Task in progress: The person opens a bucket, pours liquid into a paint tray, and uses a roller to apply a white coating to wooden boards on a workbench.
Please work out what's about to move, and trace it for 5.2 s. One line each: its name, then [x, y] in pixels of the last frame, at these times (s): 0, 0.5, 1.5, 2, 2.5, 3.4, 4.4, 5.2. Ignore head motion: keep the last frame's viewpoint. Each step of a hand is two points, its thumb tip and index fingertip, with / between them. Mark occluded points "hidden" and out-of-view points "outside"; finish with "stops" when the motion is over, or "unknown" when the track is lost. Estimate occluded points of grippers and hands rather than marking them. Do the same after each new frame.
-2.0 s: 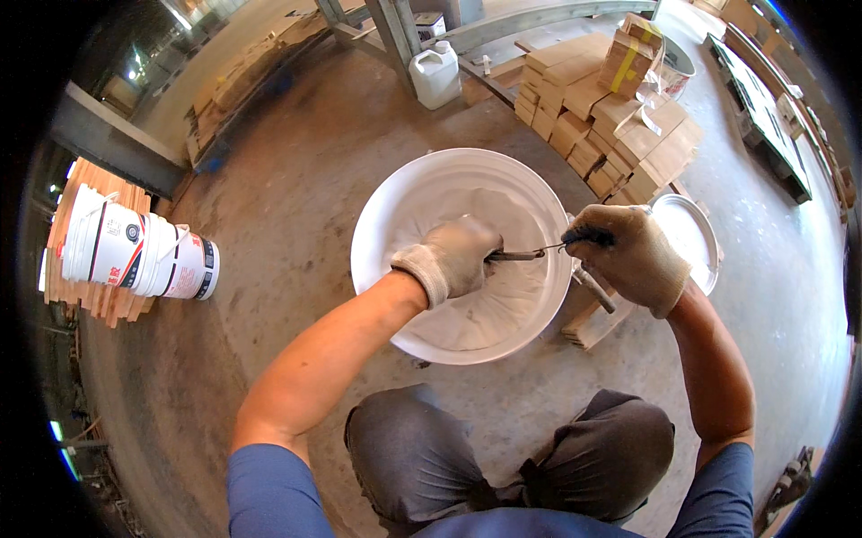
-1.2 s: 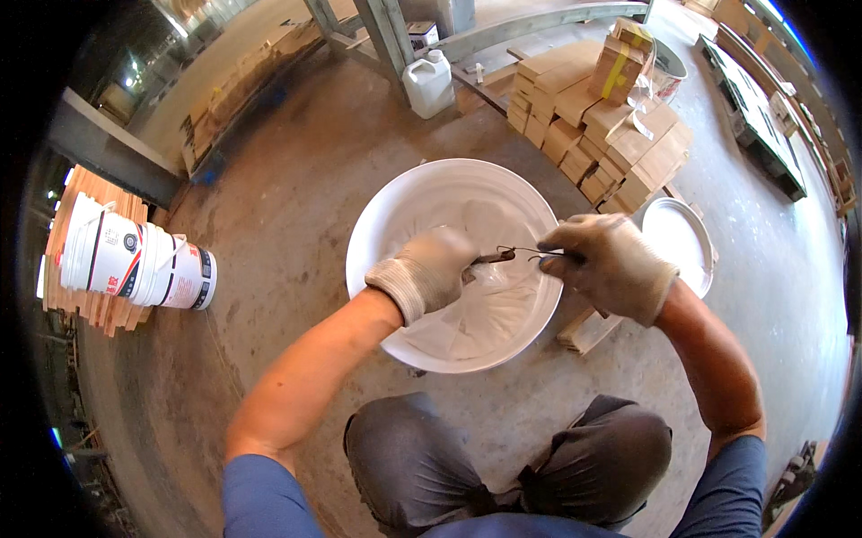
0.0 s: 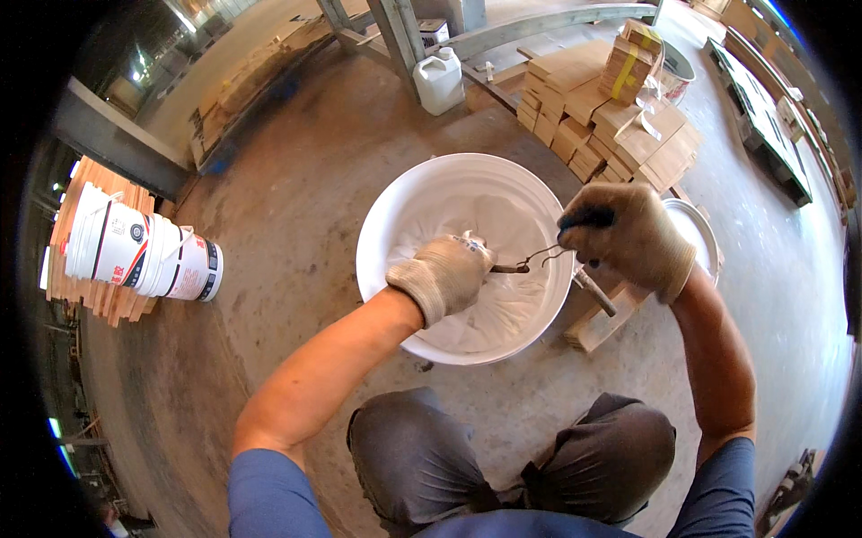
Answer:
white round bucket lid: [690, 242] [690, 242] [690, 242] [687, 253] [597, 164] [467, 256] [475, 253] [475, 253]
large square scoop with stirring stick: [580, 256] [580, 256] [580, 256] [580, 256] [580, 256] [580, 256] [580, 256] [562, 259]
thin wire tie: [543, 254] [523, 270] hidden hidden hidden hidden hidden hidden
translucent plastic liner bag: [474, 282] [477, 281] [475, 255] [458, 269] [477, 281] hidden hidden hidden
left hand: [470, 276]/[472, 274] [469, 270]/[471, 267] [505, 304]/[523, 262] [506, 303]/[518, 261] [449, 239]/[447, 206] [372, 286]/[361, 263] [409, 259]/[368, 200] [510, 398]/[512, 313]
right hand: [564, 243]/[566, 231] [553, 282]/[554, 272] [671, 309]/[680, 309] [677, 293]/[682, 288] [639, 271]/[651, 256] [525, 343]/[506, 311] [593, 196]/[576, 201] [569, 297]/[576, 296]

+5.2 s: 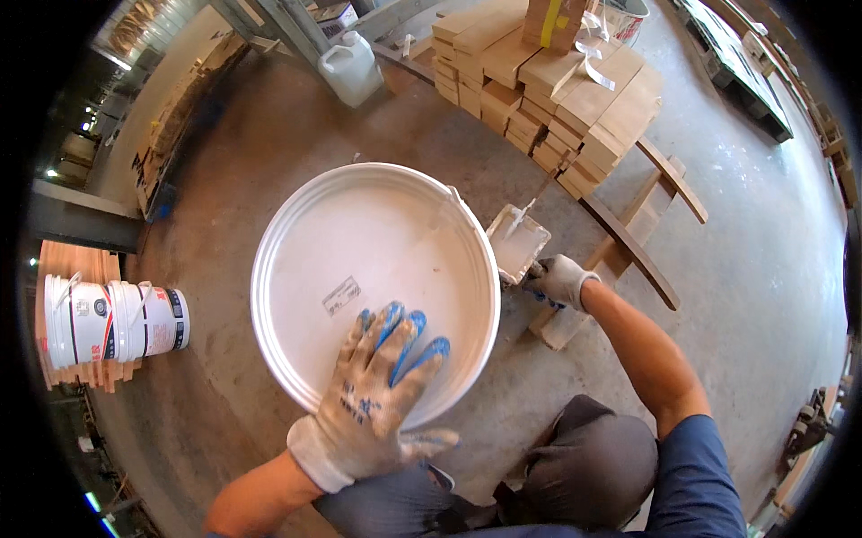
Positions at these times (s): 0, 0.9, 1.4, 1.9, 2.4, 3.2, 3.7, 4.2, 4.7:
large square scoop with stirring stick: [516, 243] [669, 358] [676, 421] [683, 412] [795, 415] hidden hidden hidden hidden
small crusted square scoop: hidden [507, 244] [503, 255] [567, 343] [241, 519] [89, 408] [59, 236] hidden hidden
left hand: [452, 443]/[434, 356] [541, 423]/[535, 383] [502, 289]/[479, 293] [525, 370]/[522, 390] [279, 520]/[297, 518] [119, 427]/[132, 430] [78, 279]/[86, 281] [136, 19]/[136, 35] outside
right hand: [530, 285]/[539, 280] [637, 403]/[637, 406] [645, 451]/[652, 445] [667, 450]/[666, 443] [743, 519]/[752, 489] unknown

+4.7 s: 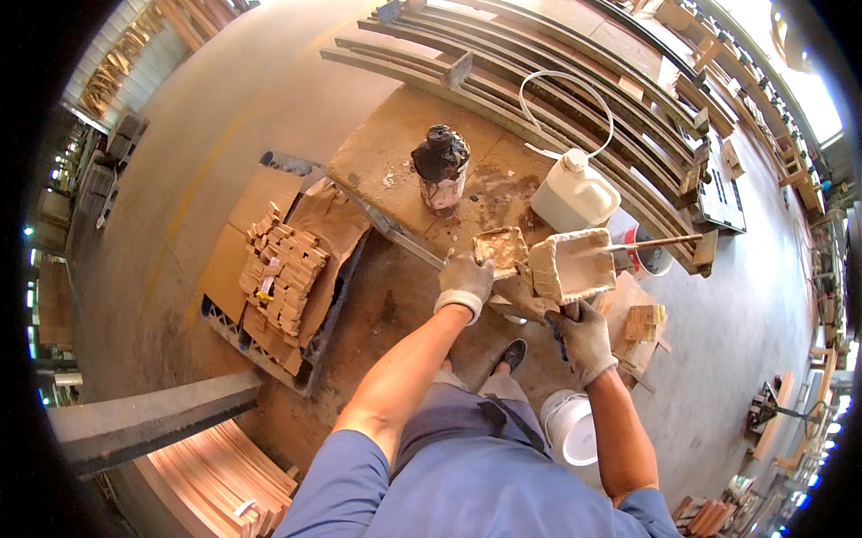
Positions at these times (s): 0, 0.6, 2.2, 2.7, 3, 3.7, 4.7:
large square scoop with stirring stick: [575, 266] [522, 235] [517, 230] [524, 227] stops
white plastic jug of brown liquid: [575, 196] [575, 196] [616, 239] [659, 271] [675, 279] [654, 224] [614, 218]
white jug screw cap: [575, 160] [575, 160] [623, 197] [676, 226] hidden hidden hidden
left hand: [491, 262]/[470, 262] [489, 277]/[477, 270] [509, 264]/[495, 202] [557, 257]/[537, 194] [650, 262]/[676, 219] [639, 173]/[632, 148] [592, 263]/[570, 219]
right hand: [549, 315]/[553, 312] [517, 286]/[519, 279] [632, 241]/[635, 245] [667, 275]/[671, 275] [671, 275]/[680, 278] [651, 220]/[665, 219] [617, 222]/[629, 204]

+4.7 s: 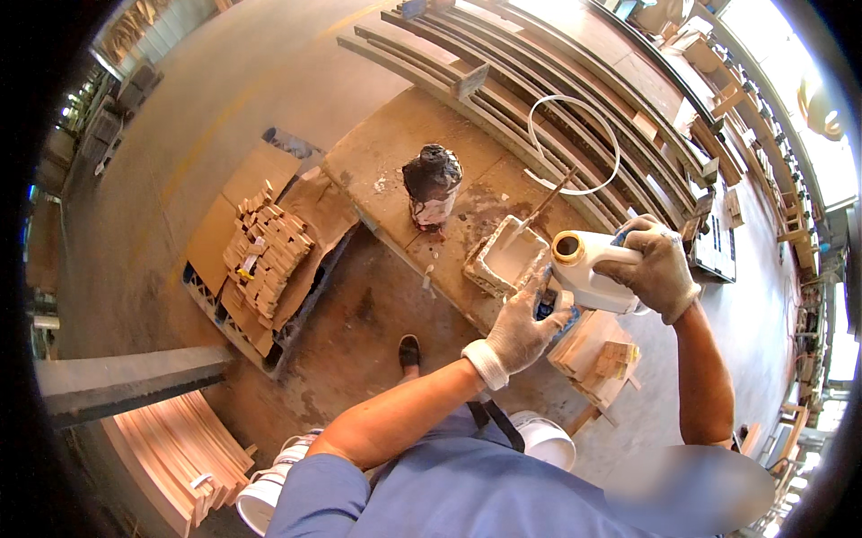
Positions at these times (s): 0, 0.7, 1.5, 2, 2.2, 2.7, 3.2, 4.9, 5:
left hand: [567, 308]/[553, 259] [563, 303]/[549, 254] [569, 302]/[557, 261] [566, 301]/[554, 262] [565, 301]/[552, 262] [565, 298]/[555, 273] [565, 296]/[547, 258] [609, 252]/[630, 224] [609, 251]/[616, 215]
right hand: [600, 272]/[617, 254] [589, 261]/[609, 239] [589, 257]/[611, 237] [584, 256]/[607, 235] [582, 258]/[606, 235] [582, 257]/[603, 233] [589, 253]/[613, 237] [619, 270]/[636, 275] [618, 270]/[634, 275]

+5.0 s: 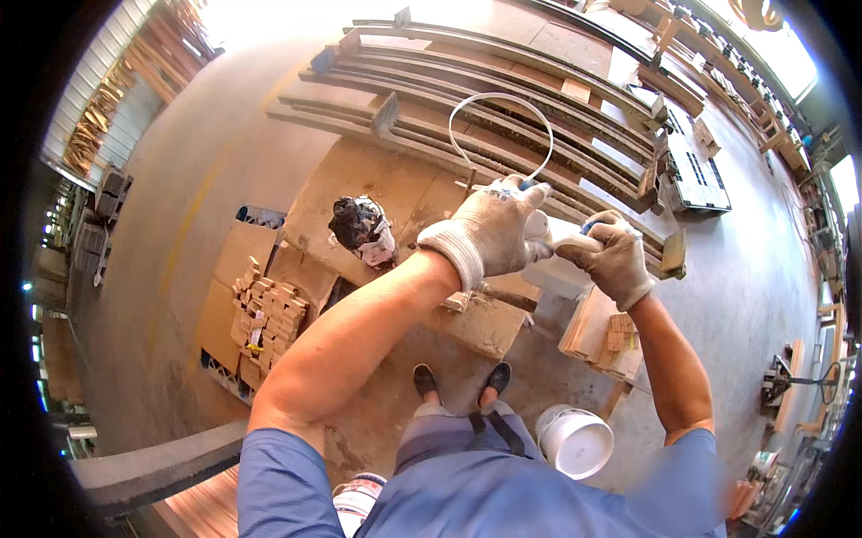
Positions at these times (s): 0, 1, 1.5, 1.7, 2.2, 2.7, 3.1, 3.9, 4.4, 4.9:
white plastic jug of brown liquid: [559, 261] [551, 269] [552, 263] [542, 244] [497, 217] [498, 218] [493, 217] stops
white jug screw cap: [537, 223] hidden hidden [531, 201] [499, 180] [496, 180] [488, 180] stops
dark stained bottle with pink label: [364, 230] [364, 230] [364, 230] [364, 230] [370, 237] [351, 232] [373, 272] [371, 283] [367, 279] [371, 276]
left hand: [541, 236]/[540, 197] [534, 248]/[538, 233] [532, 246]/[538, 226] [472, 274]/[456, 241] [384, 248]/[360, 224] [369, 254]/[343, 222] [355, 296]/[350, 253] [352, 307]/[349, 261] [342, 296]/[346, 257] [343, 291]/[349, 252]
right hand: [561, 251]/[584, 249] [555, 258]/[579, 253] [555, 246]/[572, 241] [552, 227]/[568, 231] [513, 212]/[529, 222] [510, 217]/[526, 218] [502, 215]/[519, 214] stops

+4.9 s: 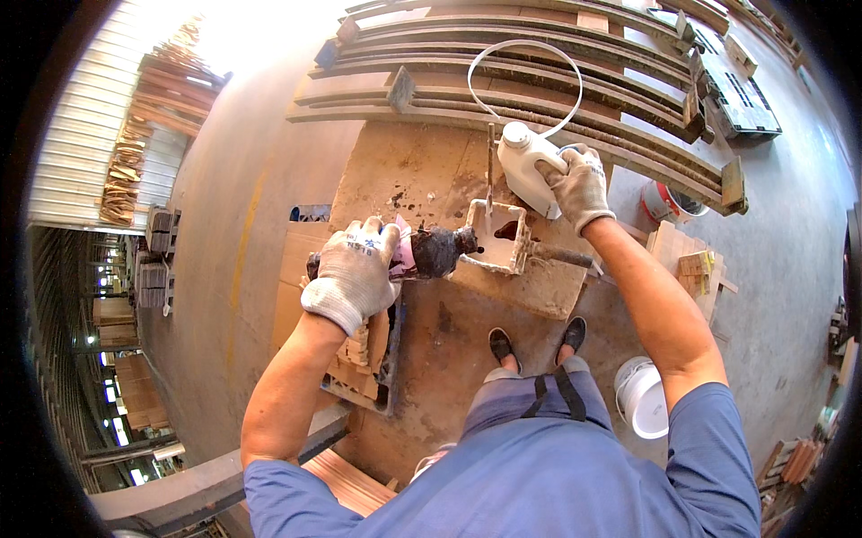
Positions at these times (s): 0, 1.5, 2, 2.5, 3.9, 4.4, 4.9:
large square scoop with stirring stick: [496, 237] [496, 237] [496, 237] [496, 237] [458, 256] [520, 296] [653, 399]
small crusted square scoop: hidden hidden hidden hidden [521, 257] [594, 349] [583, 530]
dark stained bottle with pink label: [411, 256] [420, 250] [379, 200] [399, 203] stops
left hand: [389, 275]/[388, 236] [421, 281]/[401, 235] [405, 209]/[372, 191] [426, 237]/[395, 228] [480, 326]/[481, 320] [494, 354]/[491, 353] [606, 431]/[600, 429]
right hand: [541, 169]/[556, 163] [541, 168]/[558, 163] [558, 168]/[574, 154] [560, 275]/[566, 262] [525, 274]/[536, 280] [595, 378]/[597, 382] outside

